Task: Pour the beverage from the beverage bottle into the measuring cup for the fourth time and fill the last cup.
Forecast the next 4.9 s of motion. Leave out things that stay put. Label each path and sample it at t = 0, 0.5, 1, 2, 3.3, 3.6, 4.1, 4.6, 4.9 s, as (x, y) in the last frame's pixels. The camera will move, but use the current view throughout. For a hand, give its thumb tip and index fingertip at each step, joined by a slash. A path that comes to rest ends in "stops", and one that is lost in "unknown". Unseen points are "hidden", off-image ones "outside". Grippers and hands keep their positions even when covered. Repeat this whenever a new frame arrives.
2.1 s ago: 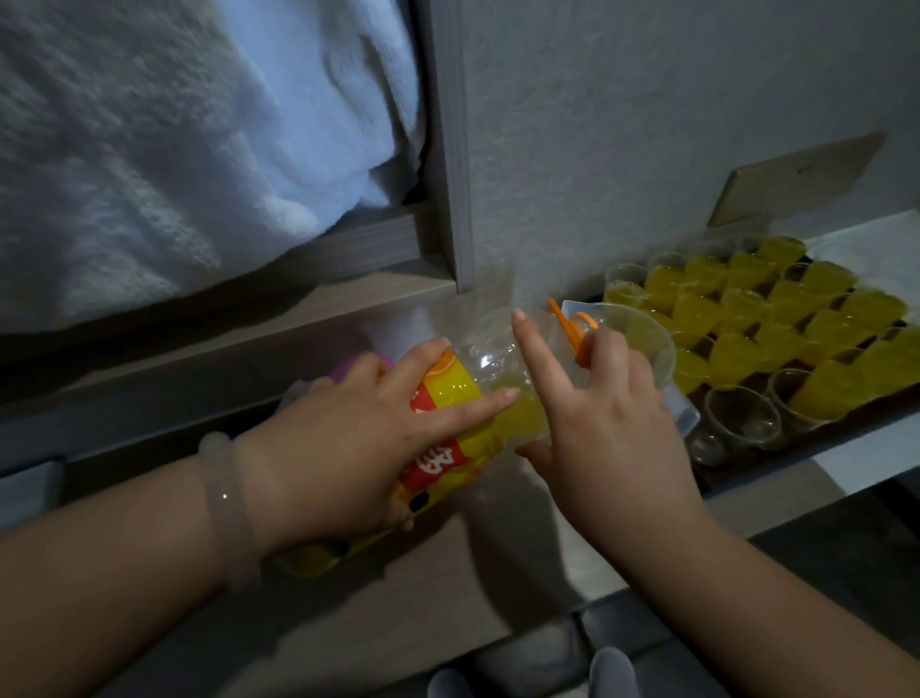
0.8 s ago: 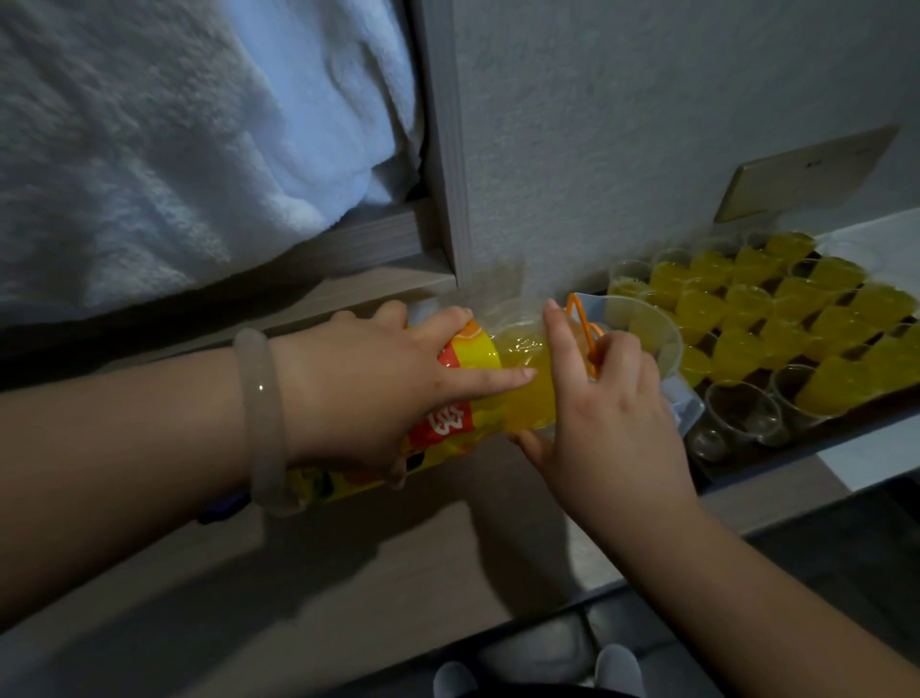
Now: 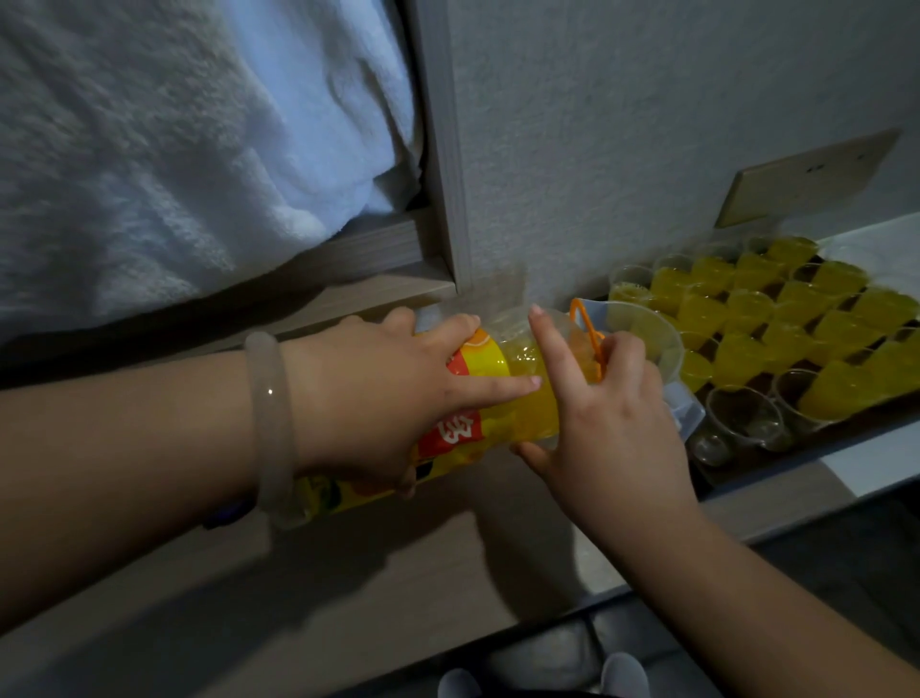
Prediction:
large orange juice bottle: (463, 403) (466, 399) (464, 397) (471, 385) (483, 380) (480, 389) (507, 396) (503, 399) (489, 406)
left hand: (426, 486)/(554, 373) (429, 479)/(559, 371) (427, 471)/(562, 364) (438, 449)/(577, 354) (452, 436)/(597, 350) (458, 454)/(597, 352) (483, 508)/(542, 378) (502, 484)/(487, 397) (498, 487)/(454, 411)
right hand: (512, 458)/(545, 316) (515, 456)/(553, 315) (516, 448)/(561, 311) (515, 438)/(574, 304) (523, 431)/(595, 298) (529, 432)/(589, 296) (570, 431)/(564, 306) (553, 378)/(545, 354) (545, 400)/(540, 384)

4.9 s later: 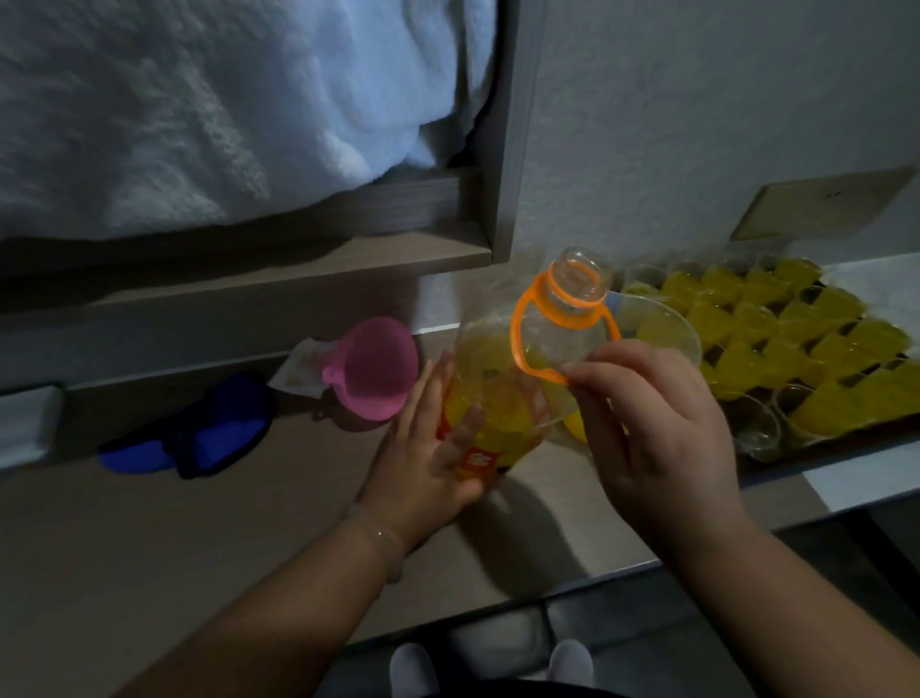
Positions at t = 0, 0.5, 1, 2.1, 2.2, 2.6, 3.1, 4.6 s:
large orange juice bottle: (510, 381) (482, 382) (457, 385) stops
clear plastic measuring jug: (647, 343) (647, 343) (647, 343) (647, 343) (632, 349) (631, 328) (732, 225) outside
left hand: (505, 465)/(482, 379) (490, 479)/(441, 391) (479, 495)/(492, 444) (681, 413)/(702, 358) (674, 403)/(695, 348) (669, 353)/(690, 296) (751, 303)/(765, 250) (850, 431)/(859, 368)
right hand: (581, 379)/(575, 362) (546, 396)/(538, 352) (544, 403)/(530, 353) (671, 391)/(685, 403) (662, 388)/(683, 425) (668, 347)/(665, 375) (812, 232)/(791, 264) outside

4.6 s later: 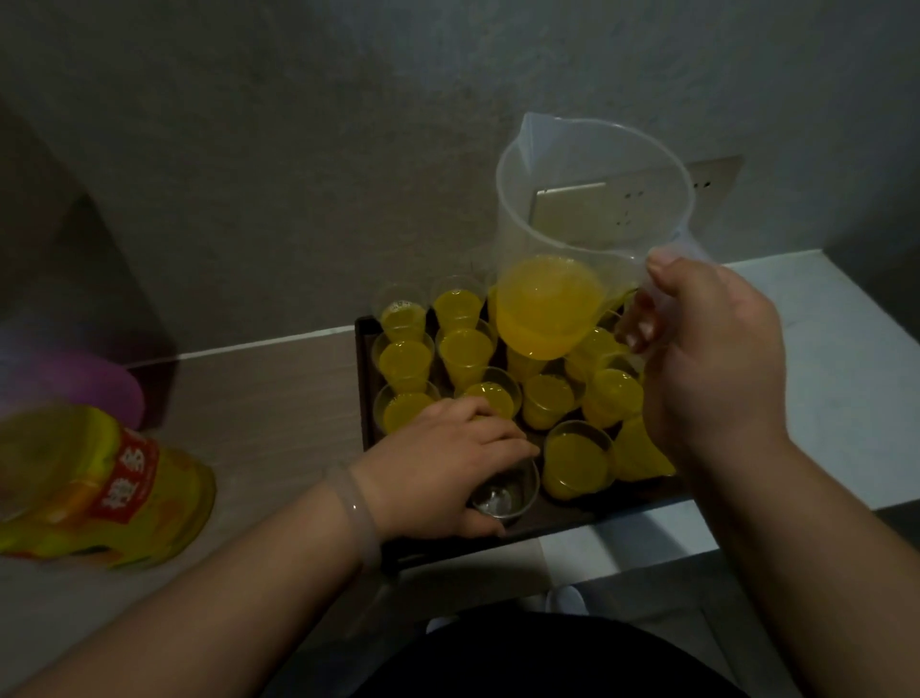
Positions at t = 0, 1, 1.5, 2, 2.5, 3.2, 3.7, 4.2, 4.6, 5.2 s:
clear plastic measuring jug: (578, 237) (576, 241) (517, 267) (503, 258) (505, 240) (509, 239) (506, 238) (507, 247) (516, 261) (576, 231)
small clear plastic cup: (502, 486) (431, 297) (393, 265) (400, 294) (407, 305) (411, 303) (408, 297) (405, 300) (406, 300) (465, 357)
left hand: (513, 518)/(553, 433) (463, 326)/(460, 223) (420, 301)/(389, 179) (419, 326)/(392, 216) (430, 331)/(402, 225) (434, 333)/(407, 218) (438, 323)/(415, 214) (434, 331)/(414, 219) (434, 330)/(401, 211) (502, 380)/(483, 265)
right hand: (656, 253)/(635, 312) (664, 206)/(639, 239) (590, 147)/(617, 210) (486, 112)/(530, 154) (439, 92)/(499, 126) (438, 88)/(502, 123) (433, 81)/(499, 117) (445, 95)/(516, 131) (535, 104)/(605, 144) (725, 109)/(722, 172)

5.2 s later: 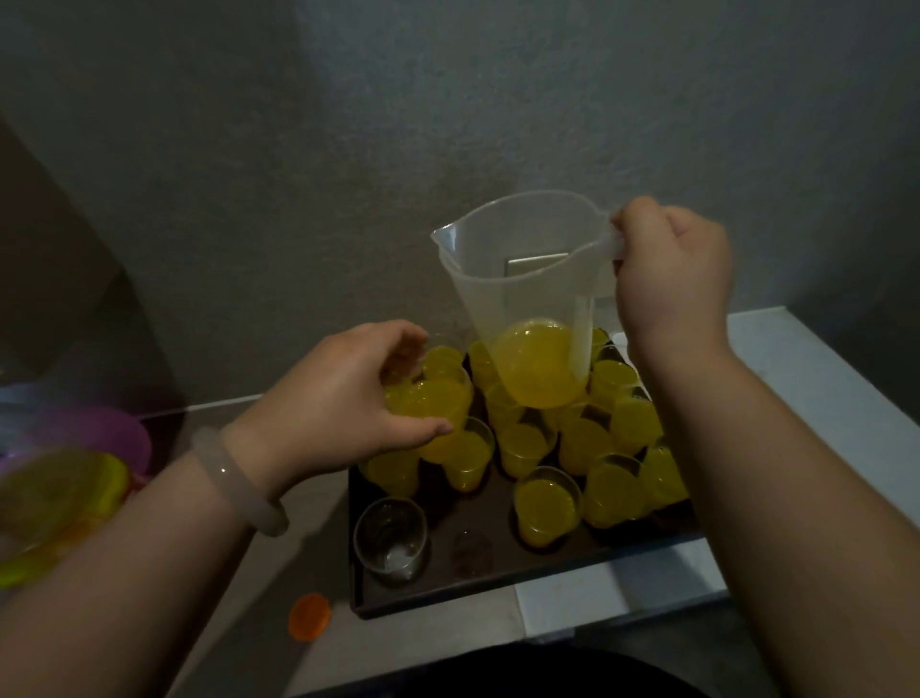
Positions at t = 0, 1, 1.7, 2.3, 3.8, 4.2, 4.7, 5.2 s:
clear plastic measuring jug: (528, 298) (518, 307) (516, 308) (478, 315) (404, 334) (373, 359) (357, 373) (336, 384)
small clear plastic cup: (430, 406) (485, 497) (482, 510) stops
small clear plastic cup: (391, 540) (391, 540) (391, 540) (391, 540) (316, 456) (296, 406) (305, 413) (295, 421)
left hand: (455, 425)/(442, 328) (505, 523)/(531, 435) (494, 531)/(524, 457) (448, 522)/(467, 450) (314, 486)/(348, 398) (308, 425)/(311, 343) (315, 430)/(314, 351) (306, 439)/(305, 367)
right hand: (621, 208)/(622, 255) (610, 247)/(596, 297) (608, 250)/(592, 298) (568, 260)/(555, 298) (484, 287)/(490, 329) (437, 266)/(449, 316) (345, 256)/(384, 298) (273, 268)/(324, 298)

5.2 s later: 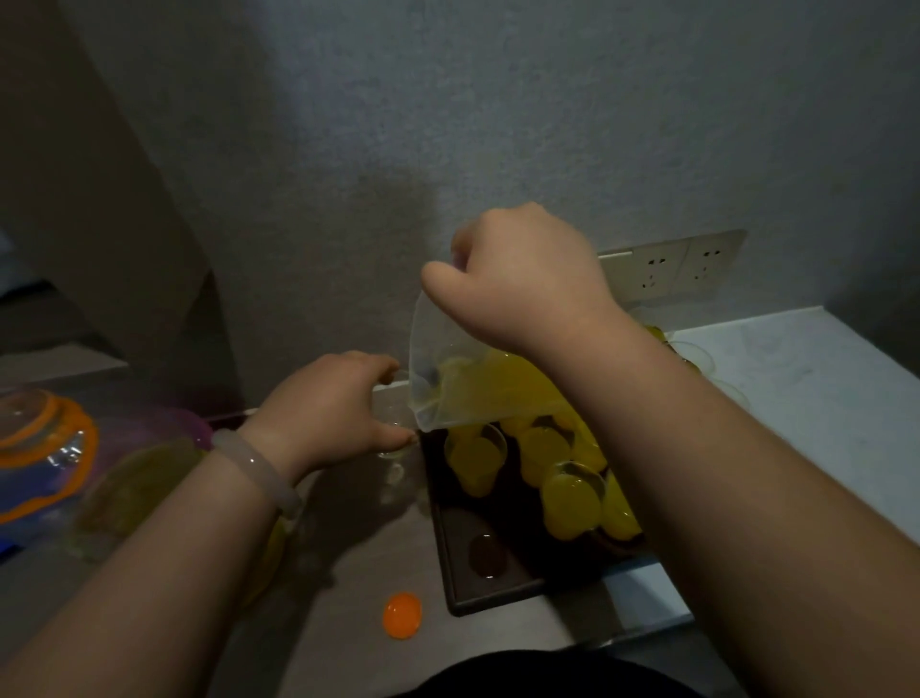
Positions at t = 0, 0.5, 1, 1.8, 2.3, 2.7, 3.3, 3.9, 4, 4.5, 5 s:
clear plastic measuring jug: (489, 366) (486, 372) (482, 370) (481, 353) (498, 351) (537, 328) (540, 340) (542, 350) (541, 350) (525, 345) (475, 334)
small clear plastic cup: (398, 413) (408, 425) (410, 425) (410, 412) (408, 411) (432, 441) (499, 518) (505, 528) (505, 526) (501, 523) (496, 522)
left hand: (420, 428)/(408, 359) (434, 440)/(418, 365) (431, 438)/(417, 368) (433, 421)/(420, 357) (430, 422)/(419, 355) (457, 464)/(453, 378) (518, 548)/(531, 452) (520, 552)/(534, 464) (520, 549)/(532, 462) (516, 544)/(534, 452) (480, 512)/(483, 465)
right hand: (429, 255)/(482, 282) (412, 267)/(465, 291) (405, 272)/(460, 291) (420, 251)/(468, 276) (496, 258)/(543, 287) (591, 232)/(621, 277) (623, 263)/(624, 316) (626, 280)/(638, 322) (626, 283)/(634, 326) (613, 280)/(612, 328) (565, 270)/(564, 312)

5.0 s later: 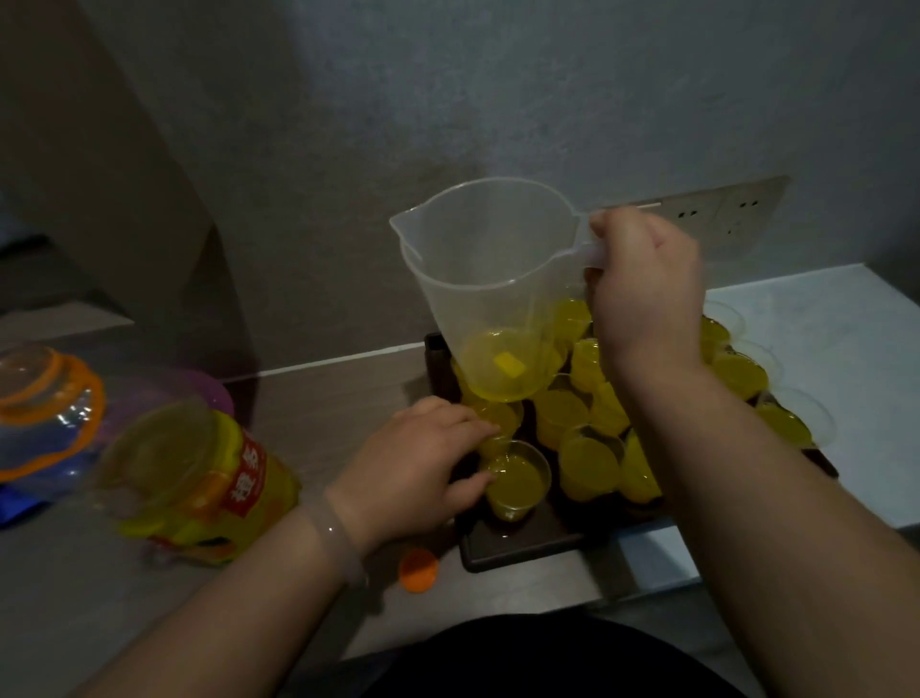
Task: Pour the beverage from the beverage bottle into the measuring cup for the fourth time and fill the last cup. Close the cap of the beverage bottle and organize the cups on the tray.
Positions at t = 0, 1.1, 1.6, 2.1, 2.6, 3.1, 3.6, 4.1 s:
clear plastic measuring jug: (496, 288) (319, 340) (306, 367) (281, 374) stops
orange bottle cap: (417, 570) (417, 570) (417, 570) (417, 570) (403, 552) (388, 534) (372, 514) (309, 430)
left hand: (498, 475)/(501, 428) (328, 509)/(348, 474) (297, 533)/(322, 500) (292, 564)/(312, 539) (311, 553)/(333, 525) (311, 553)/(332, 524) (281, 574)/(301, 543) (189, 511)/(241, 481)
right hand: (597, 216)/(594, 263) (374, 306)/(368, 341) (368, 346)/(359, 384) (351, 417)/(359, 411) (360, 543)/(366, 508) (383, 569)/(388, 537) (346, 530)/(351, 477) (286, 455)/(292, 425)

